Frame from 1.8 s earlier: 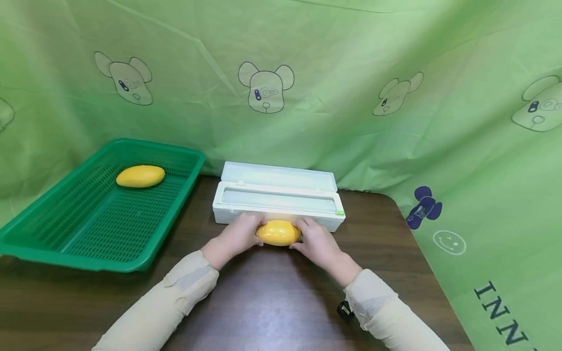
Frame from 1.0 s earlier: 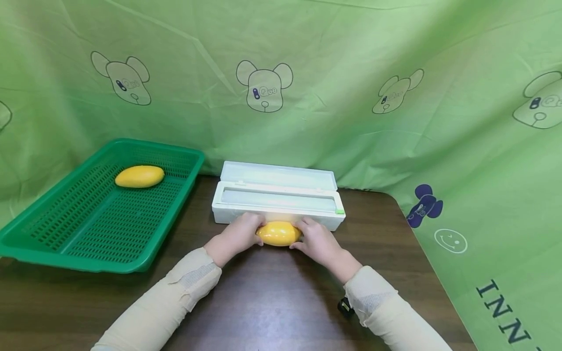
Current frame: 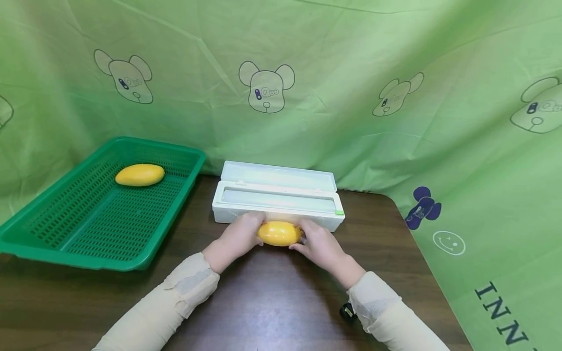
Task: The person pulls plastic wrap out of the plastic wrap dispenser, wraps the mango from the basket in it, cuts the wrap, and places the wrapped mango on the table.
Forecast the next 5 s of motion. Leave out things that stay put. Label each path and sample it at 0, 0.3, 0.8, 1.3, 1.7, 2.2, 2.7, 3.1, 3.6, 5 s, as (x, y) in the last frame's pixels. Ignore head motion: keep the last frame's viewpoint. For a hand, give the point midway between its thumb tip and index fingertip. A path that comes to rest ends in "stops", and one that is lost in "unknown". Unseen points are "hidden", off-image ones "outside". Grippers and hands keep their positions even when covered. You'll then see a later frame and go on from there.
clear plastic wrap: (280, 222) (281, 222) (282, 222) (282, 224) (279, 224) (283, 227) (288, 232) (303, 243) stops
left hand: (268, 237) (267, 238) (267, 239) (270, 241) (269, 239) (270, 237) (272, 239) (293, 221) (331, 206) (334, 214)
right hand: (297, 239) (297, 238) (298, 239) (299, 240) (298, 240) (330, 213) (340, 210) stops

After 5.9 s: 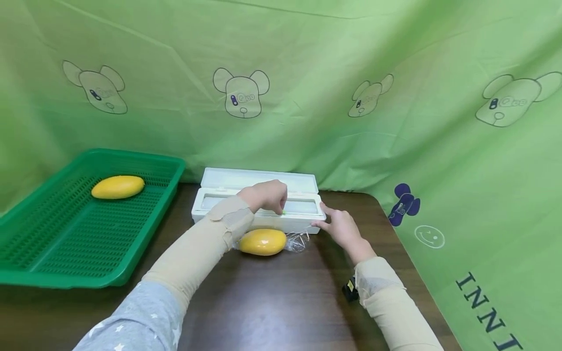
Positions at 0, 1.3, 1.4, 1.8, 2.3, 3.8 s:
clear plastic wrap: (270, 239) (270, 239) (270, 239) (270, 239) (270, 239) (256, 248)
green slide cutter of the dispenser: (282, 214) (220, 210) (215, 210) (203, 209) hidden (197, 208)
left hand: (284, 213) (221, 211) (217, 212) (205, 210) (204, 199) (262, 241)
right hand: (324, 213) (323, 214) (323, 214) (322, 213) (324, 213) (313, 239)

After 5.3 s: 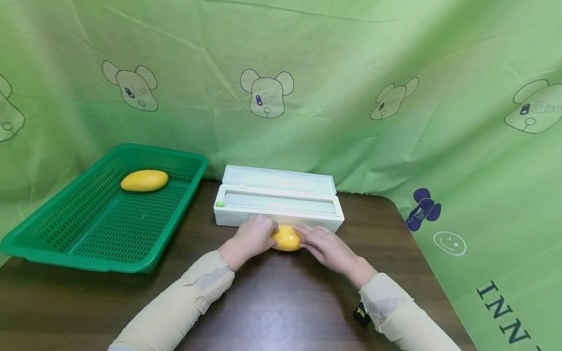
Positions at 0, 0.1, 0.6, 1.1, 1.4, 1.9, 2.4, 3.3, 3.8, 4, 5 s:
clear plastic wrap: (289, 237) (289, 237) (288, 237) (284, 237) (283, 236) (278, 237) (279, 238) (279, 238) stops
left hand: (282, 241) (283, 241) (282, 243) (281, 233) (280, 227) (269, 235) (271, 243) (268, 243) (267, 245) (272, 248) (273, 248)
right hand: (305, 246) (307, 246) (305, 251) (298, 242) (298, 243) (295, 241) (295, 242) (295, 242) (295, 242) (295, 241) (313, 226)

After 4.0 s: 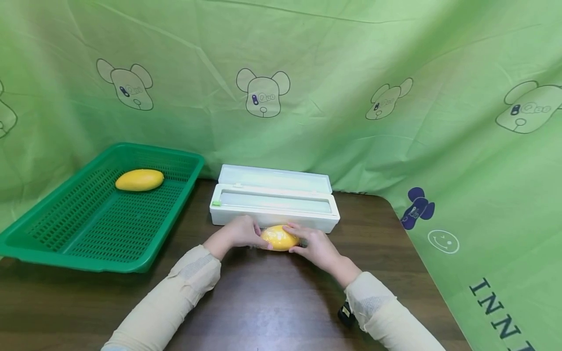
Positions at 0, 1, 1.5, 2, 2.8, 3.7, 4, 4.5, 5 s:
yellow mango: (279, 238) (282, 237) (288, 243) (287, 242) (275, 250) stops
clear plastic wrap: (278, 237) (280, 236) (286, 242) (285, 241) (275, 249) stops
left hand: (268, 247) (270, 247) (278, 246) (284, 245) (285, 235) (289, 238) stops
right hand: (291, 240) (309, 225) (307, 225) (299, 226) (289, 229) (288, 232) (282, 239) (284, 247) (289, 243)

